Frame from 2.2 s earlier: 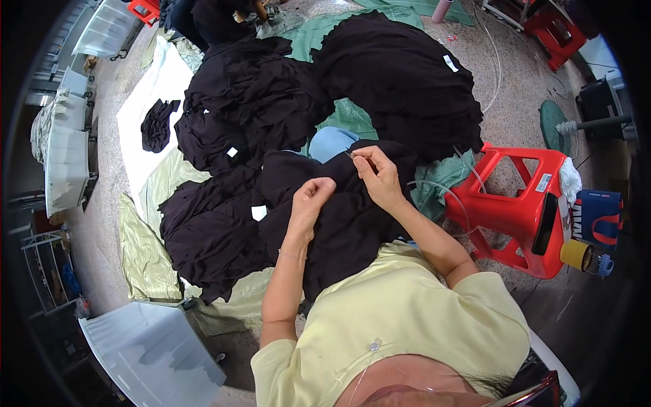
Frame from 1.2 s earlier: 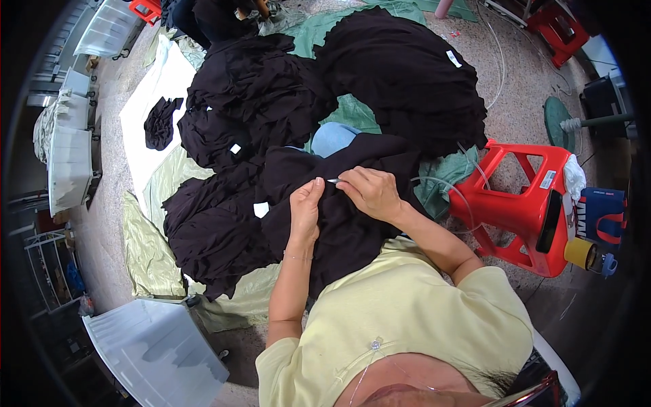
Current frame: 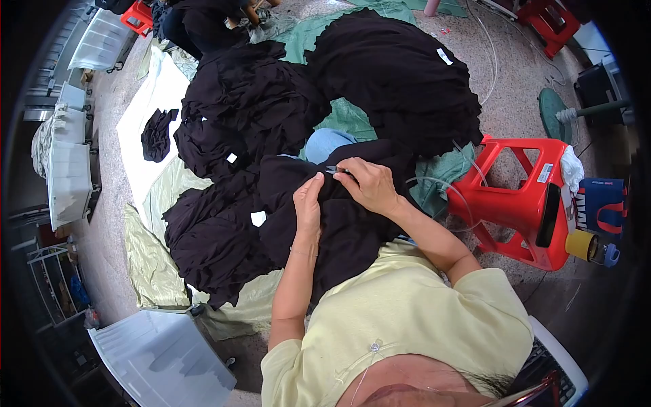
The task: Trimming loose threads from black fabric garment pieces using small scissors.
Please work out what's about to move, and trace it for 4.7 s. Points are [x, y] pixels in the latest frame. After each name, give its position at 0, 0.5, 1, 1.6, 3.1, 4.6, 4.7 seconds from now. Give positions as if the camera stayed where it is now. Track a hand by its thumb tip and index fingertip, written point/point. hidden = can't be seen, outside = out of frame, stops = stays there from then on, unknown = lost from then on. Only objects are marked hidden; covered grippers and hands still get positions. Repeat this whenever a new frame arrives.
small thread scissors: [337, 171] [411, 147] [445, 162] [371, 120] [417, 181] [409, 142] [406, 142]
black garment piece: [341, 224] [353, 208] [348, 231] [116, 236] [219, 237] stops
black garment piece: hidden hidden hidden [326, 222] [343, 205] [349, 220] [355, 220]
left hand: [319, 174]/[329, 177] [313, 165]/[320, 165] [371, 200]/[351, 165] unknown
right hand: [340, 175]/[346, 169] [393, 148]/[408, 142] [407, 166]/[411, 150] [355, 124]/[354, 128] [409, 197]/[408, 179] [383, 157]/[407, 153] [379, 158]/[405, 155]

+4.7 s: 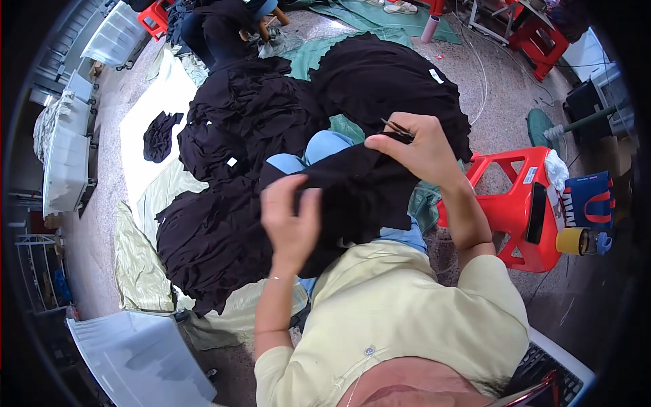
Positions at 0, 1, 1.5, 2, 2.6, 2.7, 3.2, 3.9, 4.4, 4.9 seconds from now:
small thread scissors: [397, 129] [331, 174] [325, 172] [342, 154] [333, 168] [332, 168] [346, 148] [336, 162] [386, 169] [401, 155]
black garment piece: [351, 198] [335, 218] [335, 222] [334, 217] [333, 221] [333, 221] [334, 213] [336, 221] [333, 210] [338, 205]
left hand: [310, 193]/[298, 179] [315, 184]/[319, 180] [313, 183]/[317, 181] [311, 181]/[306, 174] [315, 174]/[323, 173] [315, 174]/[323, 174] [317, 167]/[317, 166] [323, 168]/[329, 167] [314, 143]/[316, 143] [321, 144]/[325, 134]
right hand: [374, 142]/[396, 142] [330, 177]/[331, 168] [327, 177]/[331, 169] [344, 156]/[346, 157] [335, 172]/[341, 165] [335, 172]/[341, 166] [348, 151]/[347, 154] [340, 168]/[346, 161] [376, 175]/[380, 174] [384, 164]/[396, 167]

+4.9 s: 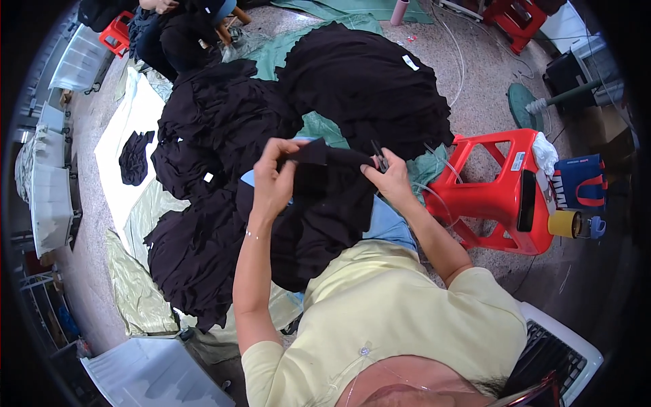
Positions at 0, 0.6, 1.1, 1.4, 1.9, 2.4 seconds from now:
small thread scissors: [379, 156] [363, 130] [325, 143] [334, 154] [344, 180] hidden
black garment piece: [320, 209] [198, 200] [118, 274] [213, 255] [202, 261] [202, 261]
left hand: [292, 159]/[295, 149] [85, 258]/[72, 249] unknown
right hand: [363, 167]/[376, 169] [339, 138]/[337, 137] [311, 155]/[315, 156] [318, 160]/[324, 159] [338, 173]/[340, 174] [371, 167]/[376, 168]

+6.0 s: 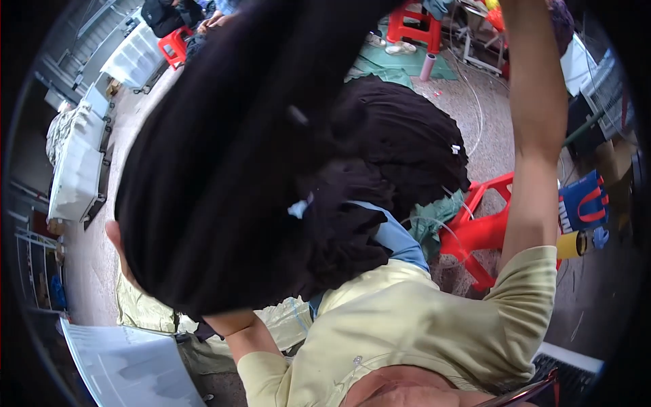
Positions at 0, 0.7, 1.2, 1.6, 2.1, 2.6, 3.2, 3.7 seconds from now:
small thread scissors: hidden hidden [363, 168] [339, 210] [331, 213] [349, 190] [343, 210] [358, 184]
black garment piece: [234, 153] [353, 194] [339, 223] [333, 235] [331, 234] [342, 232] [340, 237] [345, 230]
left hand: [157, 221]/[167, 187] [354, 214]/[348, 192] [323, 221]/[326, 218] [321, 221]/[325, 217] [322, 223]/[324, 221] [337, 211]/[339, 210] [328, 213]/[334, 213] [333, 203]/[331, 203]
right hand: outside [411, 143]/[414, 138] [355, 177]/[362, 162] [338, 213]/[342, 207] [335, 215]/[339, 210] [351, 193]/[351, 194] [343, 214]/[348, 206] [361, 186]/[359, 190]

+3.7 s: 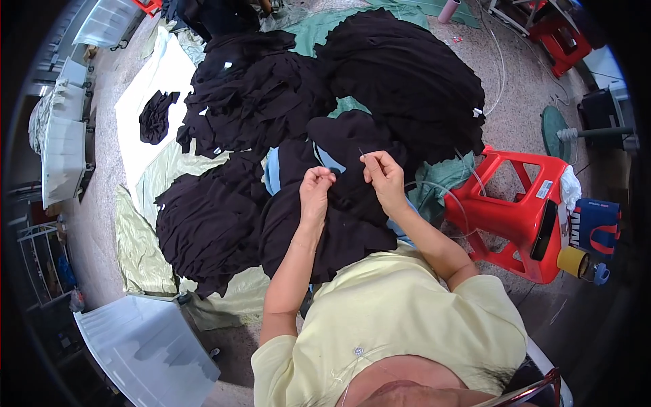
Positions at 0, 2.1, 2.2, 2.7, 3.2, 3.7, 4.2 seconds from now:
small thread scissors: [362, 155] [347, 140] [344, 139] [356, 140] [374, 186] [474, 134] [393, 184]
black garment piece: [344, 219] [153, 224] [142, 226] [118, 253] [197, 294] stops
black garment piece: hidden [339, 221] [339, 221] [339, 221] [336, 223] [323, 198] [323, 187]
left hand: [331, 174]/[329, 173] [59, 325]/[46, 306] unknown
right hand: [366, 158]/[363, 162] [326, 147]/[327, 149] [325, 146]/[326, 147] [341, 144]/[344, 146] [361, 201]/[364, 183] [446, 130]/[450, 127] [376, 192]/[379, 181]

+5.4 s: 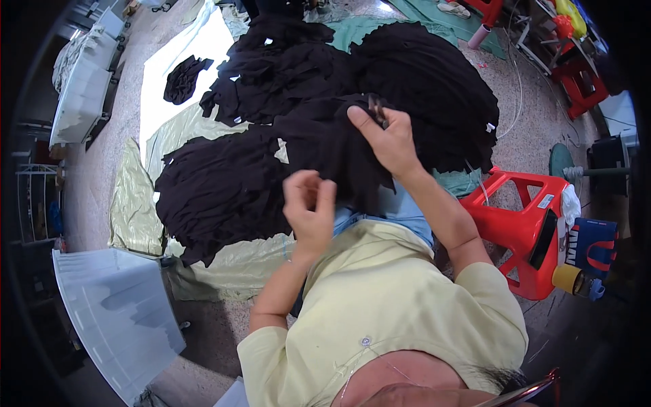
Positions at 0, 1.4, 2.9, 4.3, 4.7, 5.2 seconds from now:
small thread scissors: [377, 111] [408, 108] [355, 150] [366, 142] [406, 126] [386, 123]
black garment piece: [331, 148] [365, 166] [344, 187] [351, 183] [365, 172] [362, 178]
left hand: [330, 183]/[314, 174] [352, 129]/[336, 132] [339, 157]/[344, 155] [351, 143]/[353, 144] [372, 125]/[363, 119] [368, 121]/[369, 121]
right hand: [352, 112]/[365, 131] [404, 114]/[404, 101] [354, 156]/[361, 146] [372, 145]/[378, 141] [405, 127]/[409, 125] [383, 125]/[389, 121]

